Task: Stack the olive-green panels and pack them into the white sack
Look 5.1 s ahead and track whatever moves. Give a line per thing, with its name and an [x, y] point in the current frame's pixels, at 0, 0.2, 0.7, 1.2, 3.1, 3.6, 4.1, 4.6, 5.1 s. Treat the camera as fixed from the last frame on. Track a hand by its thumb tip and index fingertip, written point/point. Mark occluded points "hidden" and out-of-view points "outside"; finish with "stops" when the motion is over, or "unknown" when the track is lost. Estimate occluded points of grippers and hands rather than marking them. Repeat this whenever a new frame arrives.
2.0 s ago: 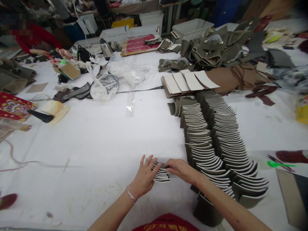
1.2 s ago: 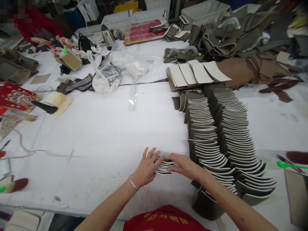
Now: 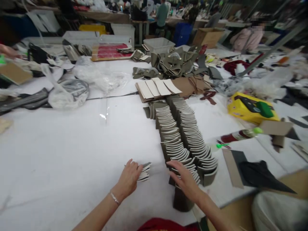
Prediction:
white sack: [282, 212] [282, 212] [282, 212] [282, 212] outside [277, 208] stops
small stack of olive-green panels: [142, 172] [145, 173] outside [202, 223] outside hidden hidden hidden hidden
left hand: [134, 180]/[142, 173] [135, 179]/[141, 176] outside outside/[196, 218] outside outside [193, 196]/[197, 185] [193, 195]/[195, 183] [194, 192]/[197, 183]
right hand: [173, 175]/[169, 167] [202, 199]/[199, 186] [198, 200]/[196, 186] [203, 217]/[202, 213] outside unknown

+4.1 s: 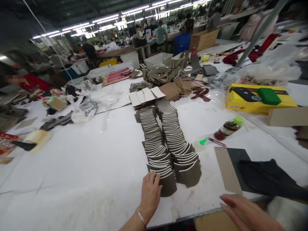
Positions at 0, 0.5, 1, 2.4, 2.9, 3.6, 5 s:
left hand: [157, 185]/[160, 175] [159, 186]/[160, 174] [159, 182]/[162, 173] [162, 183]/[164, 170] [160, 186]/[164, 175] [161, 186]/[164, 177] [164, 184]/[163, 162]
right hand: [221, 205]/[216, 198] [179, 185]/[179, 189] [182, 186]/[182, 190] [182, 189]/[182, 193] [183, 190]/[182, 194] [184, 194]/[183, 198] [183, 193]/[182, 196]

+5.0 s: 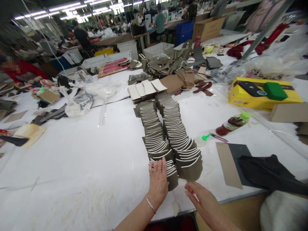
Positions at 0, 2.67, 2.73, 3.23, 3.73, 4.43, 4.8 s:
stack of olive-green panels: [164, 172] outside outside outside hidden hidden hidden
left hand: [166, 180]/[165, 159] [203, 200]/[203, 192] [221, 213]/[222, 204] [184, 196]/[187, 190] [149, 174]/[154, 164] [156, 159]/[158, 151] [155, 158]/[156, 146]

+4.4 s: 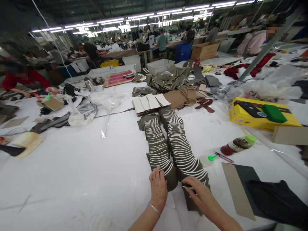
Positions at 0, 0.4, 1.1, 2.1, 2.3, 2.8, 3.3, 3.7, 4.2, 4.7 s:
stack of olive-green panels: [164, 172] [164, 172] [164, 171] [164, 173] [163, 181] [156, 187] hidden hidden hidden hidden
left hand: [162, 181]/[163, 171] [161, 179]/[161, 166] [161, 178]/[161, 162] [163, 181]/[162, 163] [162, 187]/[162, 171] [154, 192]/[154, 173] unknown
right hand: [188, 188]/[182, 184] [181, 175]/[175, 173] [178, 170]/[173, 169] [172, 174]/[162, 161] [170, 179]/[163, 172] [163, 200]/[163, 188] unknown

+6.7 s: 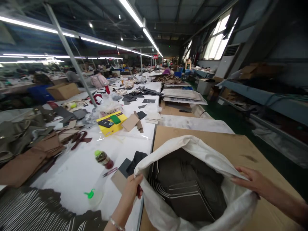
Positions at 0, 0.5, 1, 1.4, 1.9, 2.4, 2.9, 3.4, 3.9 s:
white sack: [193, 187] [158, 175] stops
left hand: [144, 172]/[141, 182] outside outside outside outside outside outside outside outside

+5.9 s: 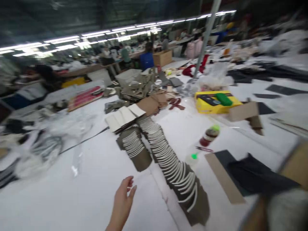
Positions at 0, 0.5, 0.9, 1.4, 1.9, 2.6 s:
left hand: [131, 185]/[131, 179] [133, 163]/[132, 153] [134, 162]/[133, 153] [134, 160]/[133, 153] [135, 160]/[132, 150] [136, 158]/[128, 143]

